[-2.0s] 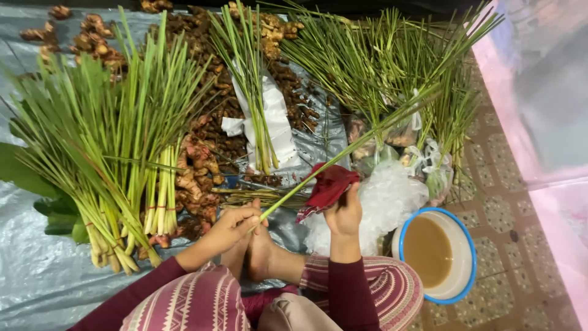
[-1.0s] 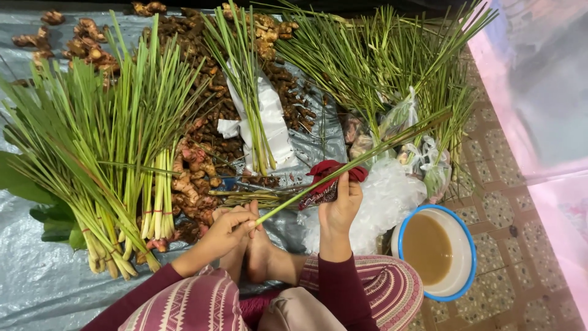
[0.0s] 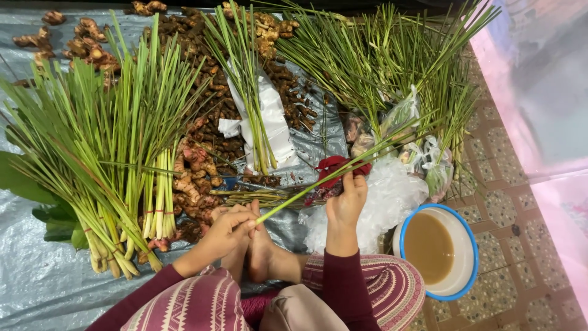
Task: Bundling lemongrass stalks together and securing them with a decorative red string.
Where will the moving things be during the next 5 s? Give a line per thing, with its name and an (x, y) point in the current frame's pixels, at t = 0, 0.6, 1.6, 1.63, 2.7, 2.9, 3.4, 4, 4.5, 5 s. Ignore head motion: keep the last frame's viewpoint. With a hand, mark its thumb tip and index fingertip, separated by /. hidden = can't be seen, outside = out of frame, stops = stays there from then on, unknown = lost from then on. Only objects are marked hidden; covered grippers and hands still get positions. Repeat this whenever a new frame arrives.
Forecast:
single lemongrass stalk: (345, 167) (352, 181) (320, 172) (321, 168) (324, 160) (327, 164) (326, 166) (337, 182) (335, 187) (337, 187)
red patterned cloth: (338, 175) (393, 160) (447, 170) (444, 169) (352, 190) (343, 187) (340, 186) (347, 186) (367, 182) (404, 168)
left hand: (255, 222)/(255, 235) (256, 230)/(255, 244) (244, 232)/(248, 244) (245, 229)/(248, 244) (247, 218)/(248, 213) (245, 214)/(246, 213) (245, 213)/(244, 213) (252, 221)/(252, 222) (253, 226)/(252, 226) (252, 227)/(251, 229)
right hand: (353, 171)/(351, 174) (409, 154)/(407, 155) (469, 165)/(460, 156) (466, 165)/(456, 160) (352, 210)/(354, 186) (349, 209)/(353, 192) (358, 189)/(349, 174) (349, 185)/(353, 182) (378, 172)/(379, 171) (421, 156)/(423, 155)

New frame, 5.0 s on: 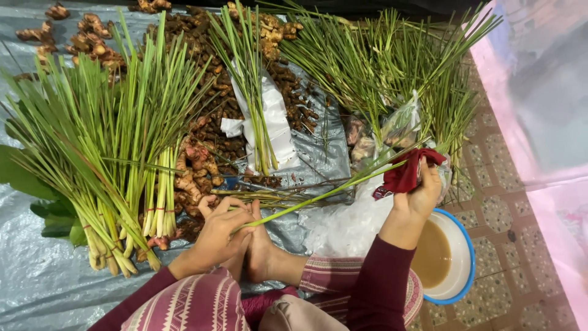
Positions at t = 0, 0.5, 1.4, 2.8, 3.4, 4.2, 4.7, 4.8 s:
single lemongrass stalk: (340, 188) (340, 194) (329, 180) (333, 185) (333, 190) (323, 188) stops
red patterned cloth: (407, 171) (437, 168) (359, 188) (360, 184) (390, 178) (394, 186) (363, 191) (360, 191)
left hand: (256, 226)/(255, 228) (253, 226)/(253, 226) (248, 218)/(246, 217) (251, 219)/(248, 218) (249, 222)/(246, 222) (247, 218)/(244, 220) (243, 217)/(241, 217) (243, 216)/(240, 216)
right hand: (424, 160)/(426, 159) (459, 158)/(453, 159) (363, 192)/(369, 188) (373, 182)/(373, 172) (407, 177)/(407, 173) (416, 192)/(412, 173) (381, 189)/(380, 185) (379, 190)/(377, 186)

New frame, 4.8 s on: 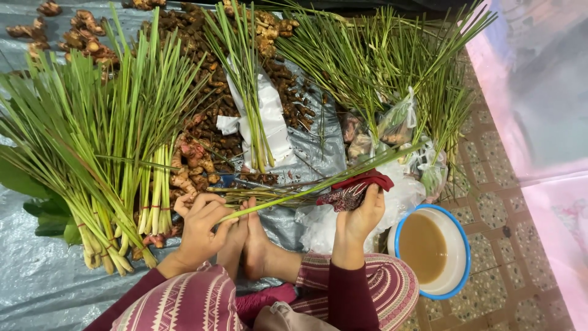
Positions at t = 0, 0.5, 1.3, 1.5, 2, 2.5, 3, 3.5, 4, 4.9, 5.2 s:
single lemongrass stalk: (322, 186) (331, 189) (339, 192) (340, 193) (315, 163) (324, 153) (321, 161) (316, 151) (311, 148) (326, 155) (330, 160)
red patterned cloth: (356, 188) (351, 188) (425, 177) (426, 175) (402, 182) (332, 179) (327, 180) (293, 193) (296, 187) (281, 191) (306, 177)
left hand: (239, 215)/(235, 214) (238, 215)/(238, 215) (234, 215)/(237, 217) (236, 216)/(238, 218) (232, 208)/(234, 208) (239, 216)/(243, 232) (243, 222)/(243, 242) (246, 214)/(248, 233) (245, 212)/(251, 228) (253, 223)/(250, 236) (253, 226)/(254, 238)
right hand: (376, 187)/(374, 183) (363, 183)/(365, 176) (443, 170)/(445, 165) (447, 169)/(450, 164) (433, 185)/(423, 167) (351, 183)/(339, 164) (342, 182)/(335, 169) (306, 194)/(297, 178) (311, 186)/(304, 173) (298, 189)/(293, 182) (323, 171)/(316, 168)

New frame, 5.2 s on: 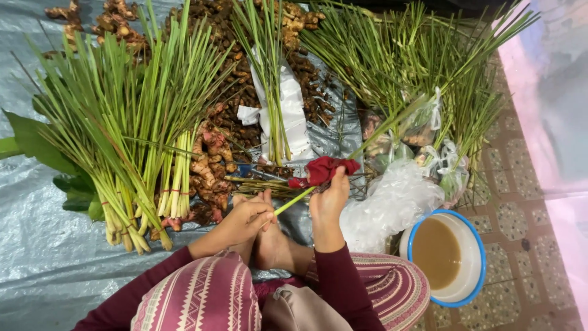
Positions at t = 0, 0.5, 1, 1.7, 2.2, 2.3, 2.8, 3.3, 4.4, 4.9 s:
single lemongrass stalk: (353, 154) (365, 180) (369, 187) (353, 174) (413, 115) (413, 136) (395, 197) (412, 229) (399, 157) (321, 145)
red patterned cloth: (326, 170) (386, 162) (418, 161) (481, 179) (338, 176) (334, 174) (374, 193) (442, 230) (334, 186) (310, 189)
left hand: (272, 214)/(271, 226) (270, 221)/(268, 231) (274, 221)/(269, 232) (259, 221)/(263, 227) (312, 173)/(308, 184) (318, 186)/(312, 193) (315, 214)/(302, 216) (307, 222)/(304, 223) (308, 203)/(302, 202) (317, 184)/(314, 179)
right hand: (344, 165)/(337, 162) (413, 159)/(399, 156) (447, 160)/(432, 156) (510, 186)/(502, 174) (353, 186)/(340, 179) (341, 182)/(330, 175) (393, 191)/(379, 187) (467, 242)/(458, 228) (342, 188)/(334, 184) (302, 196)/(301, 192)

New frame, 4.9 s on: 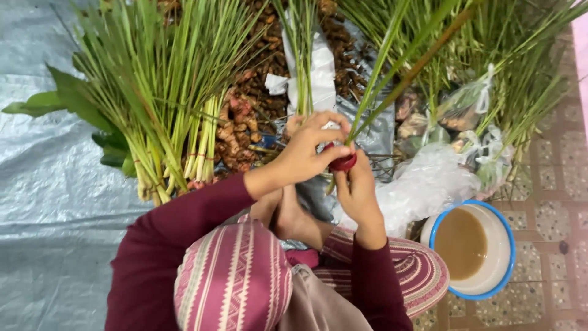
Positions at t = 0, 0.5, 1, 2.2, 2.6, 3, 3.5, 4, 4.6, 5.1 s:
single lemongrass stalk: (369, 99) (324, 174) (267, 220) (278, 74) (316, 25) (311, 23) (307, 23) hidden hidden hidden
red patterned cloth: (342, 159) (339, 211) (307, 261) (298, 188) (319, 115) (312, 104) (328, 112) (369, 162) (357, 201) (363, 188)
left hand: (351, 153)/(348, 148) (339, 155)/(333, 156) (291, 176)/(287, 183) (301, 132)/(298, 130) (274, 114)/(276, 102) (277, 117)/(281, 107) (282, 118)/(287, 109) (362, 153)/(373, 134) (342, 205)/(354, 193) (337, 186)/(339, 189)
right hand: (333, 166)/(332, 162) (334, 217)/(331, 221) (306, 257)/(304, 268) (282, 194)/(290, 191) (312, 117)/(320, 125) (309, 108)/(315, 112) (323, 109)/(330, 118) (374, 163)/(373, 168) (353, 207)/(360, 195) (392, 198)/(396, 168)

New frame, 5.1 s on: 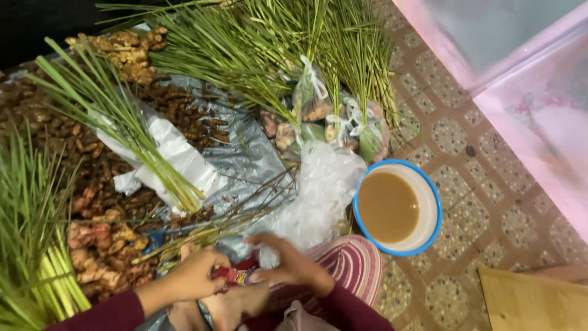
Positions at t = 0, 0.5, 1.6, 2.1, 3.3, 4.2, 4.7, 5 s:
red patterned cloth: (235, 274) (230, 248) (216, 237) (220, 226) (237, 275) (234, 298) stops
bunch of loose lemongrass stalks: (379, 66) (379, 66) (385, 59) (401, 46) (416, 29) (342, 76) (308, 117) (274, 129)
left hand: (219, 280)/(225, 279) (215, 257)/(221, 252) (197, 249)/(208, 241) (204, 240)/(214, 232) (224, 278)/(229, 277) (223, 301)/(228, 295) (219, 298)/(225, 293) (220, 297)/(225, 293)
right hand: (253, 282)/(247, 241) (421, 102)/(422, 101) (387, 102)/(389, 103) (391, 85)/(403, 80) (386, 46)/(406, 32) (313, 144)/(333, 126) (299, 207)/(308, 191) (269, 209)/(279, 194)

